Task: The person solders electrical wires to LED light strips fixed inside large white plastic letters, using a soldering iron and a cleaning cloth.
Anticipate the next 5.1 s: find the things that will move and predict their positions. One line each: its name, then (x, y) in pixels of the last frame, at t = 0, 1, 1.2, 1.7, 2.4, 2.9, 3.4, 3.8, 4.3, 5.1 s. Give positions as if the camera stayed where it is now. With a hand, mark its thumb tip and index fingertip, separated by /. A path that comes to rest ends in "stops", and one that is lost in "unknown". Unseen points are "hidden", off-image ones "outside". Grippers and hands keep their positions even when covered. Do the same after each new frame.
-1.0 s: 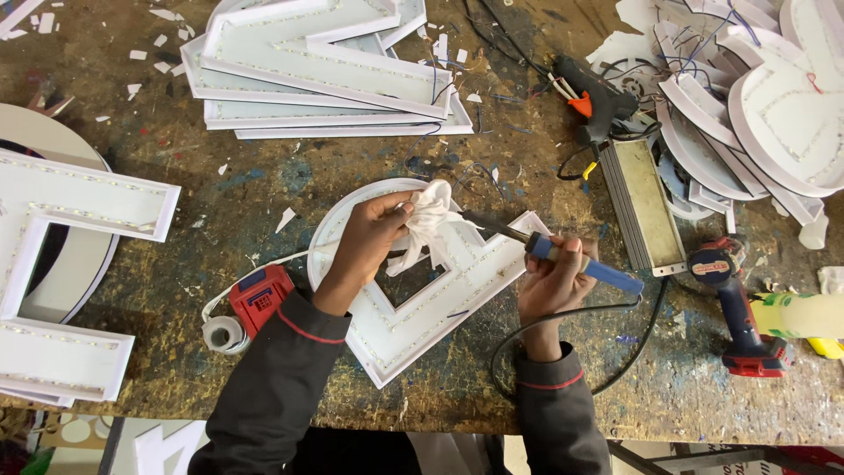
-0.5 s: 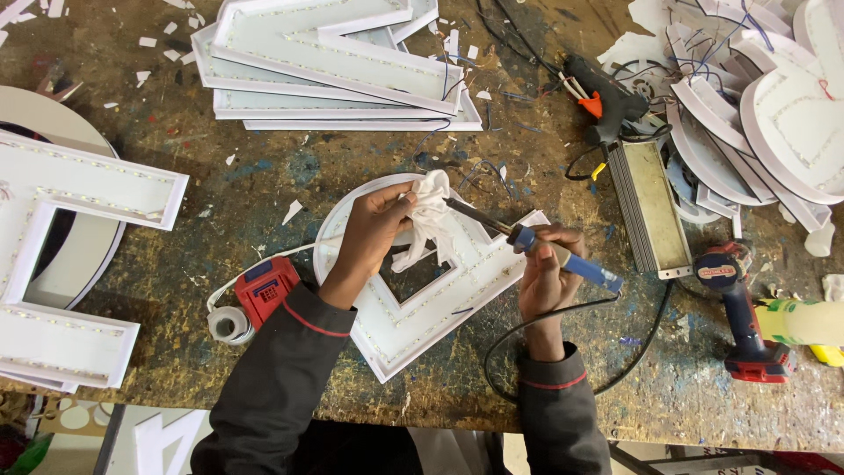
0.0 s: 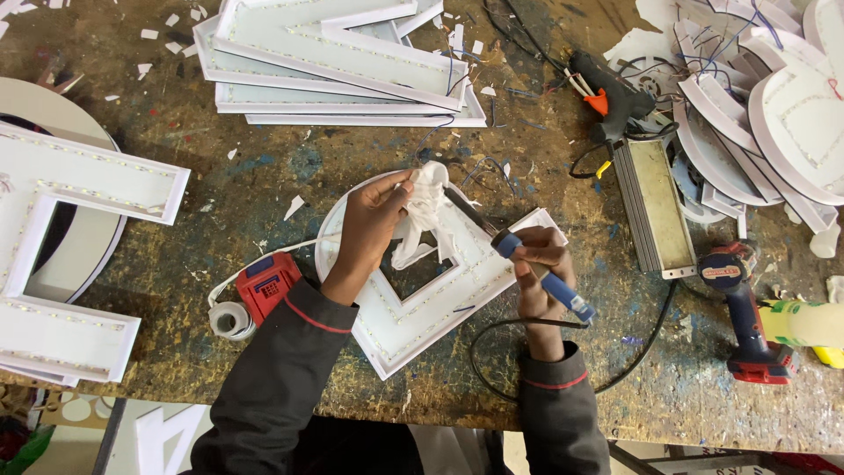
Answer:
white cleaning cloth: (423, 211) (297, 141) (170, 132) (196, 174) stops
blue-handled soldering iron: (510, 245) (532, 248) (590, 248) (571, 238) (612, 217) (619, 220) (602, 229) (531, 254) (501, 262) (481, 251)
white plastic letter P with LED strips: (448, 288) (448, 288) (448, 288) (448, 288) (474, 255) (489, 245) (489, 245) (489, 245) (489, 245) (470, 240)
thin solder wire: hidden hidden hidden (303, 235) (303, 235) (314, 272) (329, 323) (300, 312) (273, 307) hidden
left hand: (405, 187)/(411, 169) (260, 148)/(257, 125) (162, 158)/(152, 136) (184, 340)/(195, 351) (407, 360)/(416, 336) (272, 212)/(284, 220) (404, 307)/(398, 311) (390, 310)/(391, 306) (368, 269)/(372, 265) (368, 272)/(369, 283)
right hand: (517, 264)/(516, 258) (557, 246)/(557, 252) (636, 249)/(600, 243) (595, 235)/(584, 242) (630, 209)/(619, 224) (636, 208)/(623, 220) (621, 216)/(608, 227) (548, 224)/(538, 240) (510, 234)/(506, 250) (488, 224)/(487, 239)

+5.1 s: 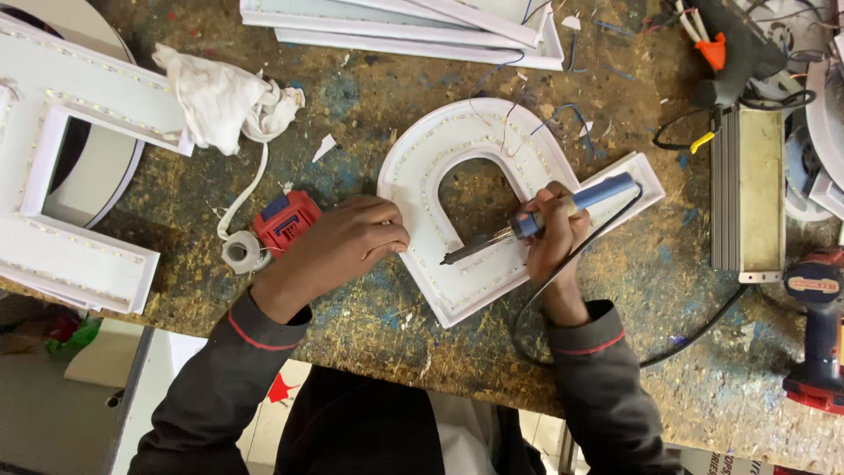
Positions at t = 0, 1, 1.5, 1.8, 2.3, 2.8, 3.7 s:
blue-handled soldering iron: (527, 224) (523, 254) stops
white plastic letter P with LED strips: (518, 211) (538, 214) stops
left hand: (401, 237)/(400, 248) (445, 275)/(439, 279) (443, 272)/(443, 272) (445, 277)/(441, 275) (445, 276)/(444, 275) (445, 279)/(440, 280) (444, 282)/(441, 282)
right hand: (542, 194)/(537, 210) (529, 222)/(524, 241) (529, 222)/(523, 241) (529, 222)/(524, 241) (533, 221)/(525, 242) (531, 232)/(529, 254) (529, 229)/(525, 249)

